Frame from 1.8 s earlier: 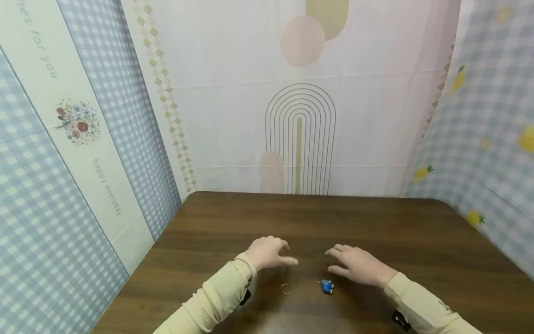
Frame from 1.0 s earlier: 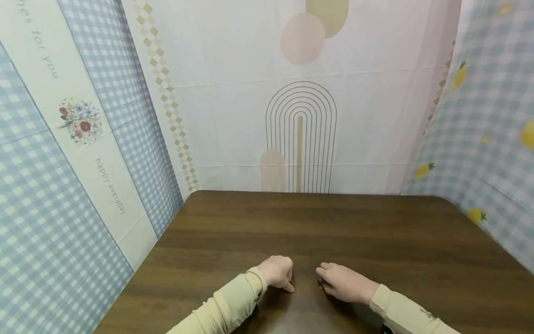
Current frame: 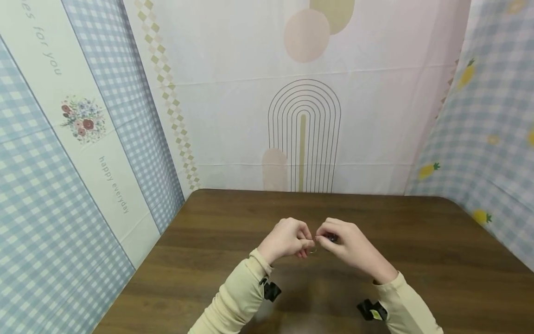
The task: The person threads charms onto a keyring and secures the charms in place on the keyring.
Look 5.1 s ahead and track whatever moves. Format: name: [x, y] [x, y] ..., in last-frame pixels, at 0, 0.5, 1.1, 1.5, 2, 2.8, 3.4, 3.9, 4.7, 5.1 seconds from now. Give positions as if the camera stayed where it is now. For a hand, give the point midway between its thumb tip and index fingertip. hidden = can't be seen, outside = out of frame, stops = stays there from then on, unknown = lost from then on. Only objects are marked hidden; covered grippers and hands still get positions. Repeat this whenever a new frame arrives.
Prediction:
metal keyring: [311, 249] [305, 250] [306, 245] [309, 242] [317, 233] [327, 213] [327, 210] [327, 221] [327, 223] [325, 219]
small blue charm: [332, 238] [327, 248] [326, 244] [330, 240] [339, 230] [348, 217] [350, 217] [350, 222] [349, 228] [348, 227]
left hand: [314, 244] [307, 248] [308, 243] [313, 237] [318, 226] [327, 211] [327, 208] [327, 217] [329, 219] [326, 216]
right hand: [319, 239] [313, 248] [316, 244] [320, 240] [325, 231] [335, 214] [337, 213] [334, 218] stops

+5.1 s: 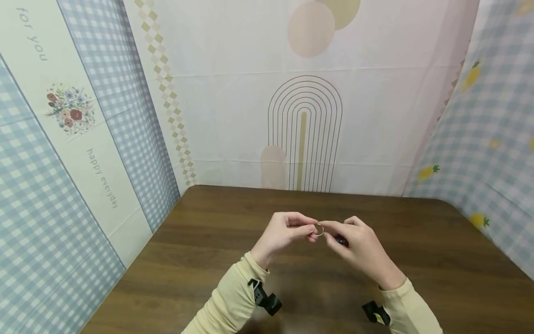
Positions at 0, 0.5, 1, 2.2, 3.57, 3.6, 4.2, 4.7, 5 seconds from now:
metal keyring: [318, 229] [317, 239] [317, 234] [322, 229] [317, 236] [317, 236] [312, 243] [311, 251] [316, 245]
small blue charm: [341, 240] [341, 245] [340, 246] [346, 237] [338, 249] [338, 249] [328, 263] [327, 265] [331, 262]
left hand: [319, 226] [319, 233] [317, 230] [322, 226] [317, 233] [317, 233] [313, 239] [314, 244] [316, 239]
right hand: [327, 231] [325, 240] [326, 239] [332, 230] [326, 241] [325, 241] [322, 249] [319, 250] [323, 247]

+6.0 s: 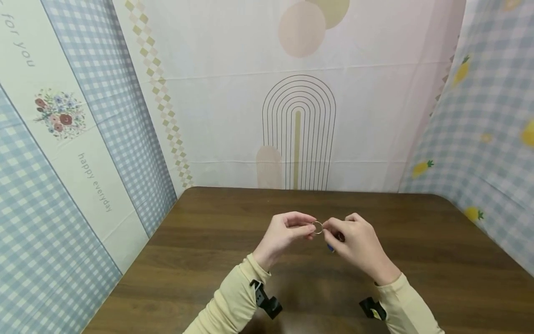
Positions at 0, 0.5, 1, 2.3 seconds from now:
metal keyring: [317, 227] [316, 240] [311, 239] [304, 253]
small blue charm: [332, 246] [332, 252] [327, 255] [318, 269]
left hand: [317, 225] [319, 234] [313, 234] [304, 246]
right hand: [326, 231] [325, 239] [320, 239] [309, 254]

